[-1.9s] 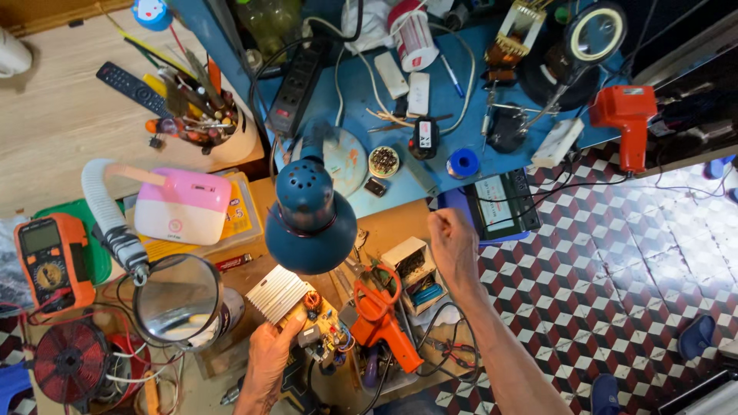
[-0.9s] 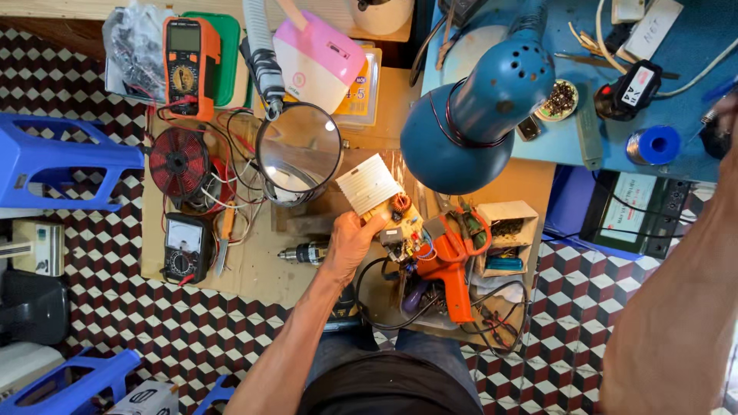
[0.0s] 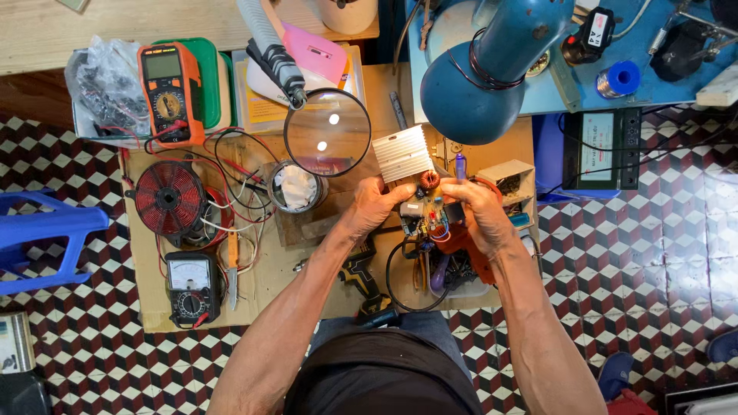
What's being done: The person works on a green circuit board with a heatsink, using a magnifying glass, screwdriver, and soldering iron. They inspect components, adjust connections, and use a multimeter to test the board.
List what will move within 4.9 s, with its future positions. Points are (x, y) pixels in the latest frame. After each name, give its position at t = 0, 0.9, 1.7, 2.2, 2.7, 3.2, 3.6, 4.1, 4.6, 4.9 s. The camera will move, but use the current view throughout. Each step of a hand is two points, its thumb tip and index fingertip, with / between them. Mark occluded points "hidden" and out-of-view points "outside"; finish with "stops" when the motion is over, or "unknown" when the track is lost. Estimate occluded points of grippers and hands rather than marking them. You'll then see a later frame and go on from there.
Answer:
blue and white marker pen: (460, 173) (456, 168) (448, 186) stops
blue pen cap: (460, 164) (455, 162) (447, 176) (445, 174) stops
left hand: (411, 189)/(416, 184) (415, 182)/(421, 181) (413, 195)/(416, 194) stops
right hand: (451, 189)/(441, 186) (438, 190)/(431, 187) (433, 205)/(426, 200) (429, 204)/(423, 199) (429, 203)/(423, 198) (430, 203)/(424, 199) (430, 203)/(424, 200) (428, 205)/(422, 202) stops

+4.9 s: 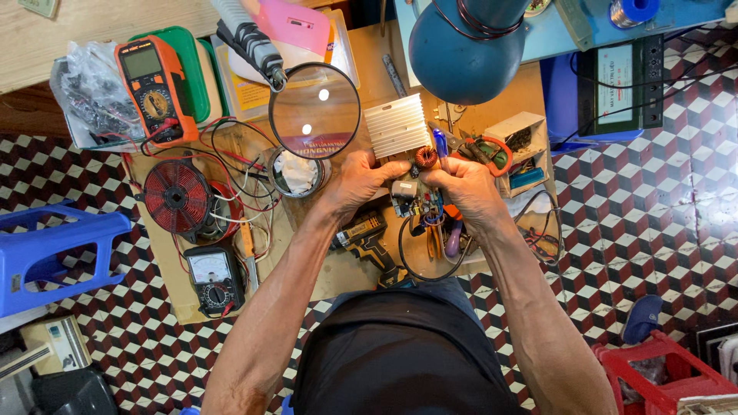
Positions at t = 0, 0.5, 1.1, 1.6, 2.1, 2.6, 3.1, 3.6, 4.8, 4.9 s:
left hand: (404, 166)/(409, 165) (408, 163)/(409, 164) (410, 161)/(410, 151) (409, 160)/(410, 147) (407, 160)/(407, 150) (405, 158)/(404, 148) (406, 159)/(404, 147) (405, 158)/(404, 144) (405, 163)/(407, 163) (405, 163)/(407, 162)

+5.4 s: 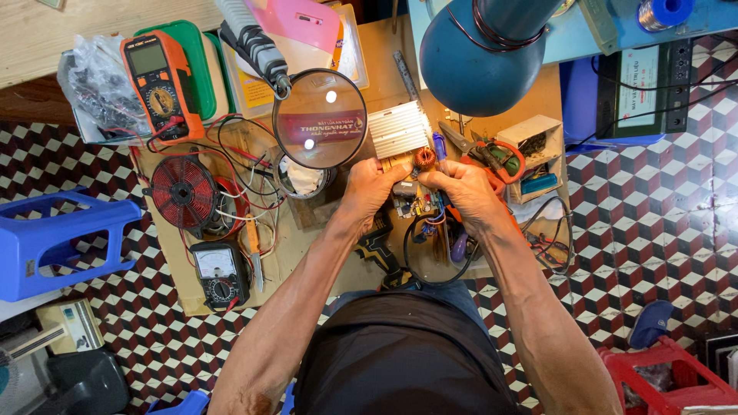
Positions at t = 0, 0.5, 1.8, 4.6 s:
circuit board with heatsink: (411, 164) (411, 164) (414, 161) (390, 161)
right hand: (425, 177)/(420, 177) (425, 178)/(420, 177) (427, 176)/(422, 172) (727, 309)/(734, 302)

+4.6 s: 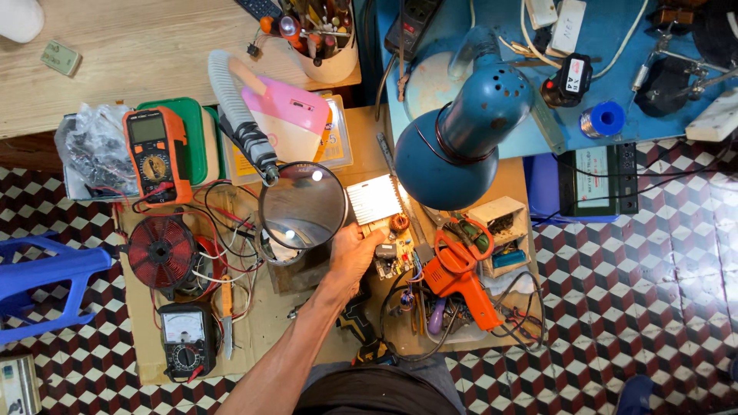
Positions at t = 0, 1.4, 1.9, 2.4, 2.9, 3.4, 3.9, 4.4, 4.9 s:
circuit board with heatsink: (385, 227) (406, 235) stops
left hand: (392, 234)/(393, 228) (404, 237)/(403, 233) stops
right hand: (687, 404)/(692, 398) (431, 248)/(436, 245) (433, 246)/(435, 245) (433, 247)/(435, 246) (435, 247)/(436, 245) (434, 250)/(438, 247) (425, 262)/(429, 251) stops

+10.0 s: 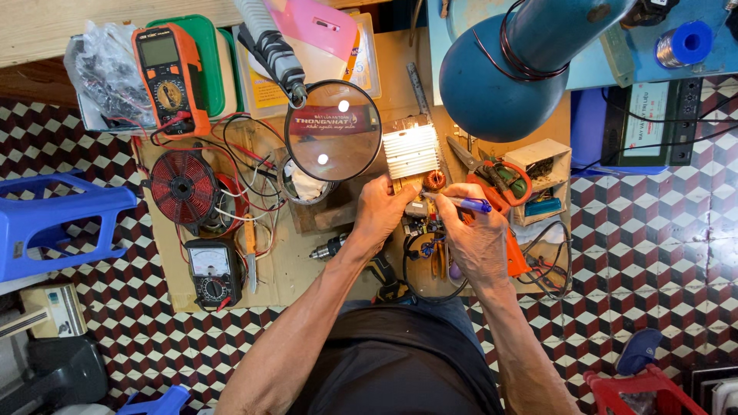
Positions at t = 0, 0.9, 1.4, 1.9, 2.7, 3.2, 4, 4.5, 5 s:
circuit board with heatsink: (420, 183) (417, 185) (411, 185) (408, 184) (408, 189) (406, 190) (406, 188) (406, 188) (399, 196)
blue and white marker pen: (457, 202) hidden hidden hidden (498, 227) (492, 227) (484, 226) (483, 225) (483, 232)
blue pen cap: hidden hidden hidden hidden (456, 219) (452, 219) (447, 222) (445, 222) (445, 229)
left hand: (417, 185)/(416, 183) (415, 187)/(418, 183) (410, 187)/(410, 184) (407, 187)/(409, 182) (403, 186)/(409, 181) (402, 186)/(408, 177) (403, 186)/(410, 176) (404, 186)/(410, 177) (396, 192)/(405, 185)
right hand: (441, 200)/(446, 194) (651, 280)/(648, 252) outside outside (473, 216)/(492, 205) (469, 218)/(485, 205) (462, 220)/(473, 206) stops

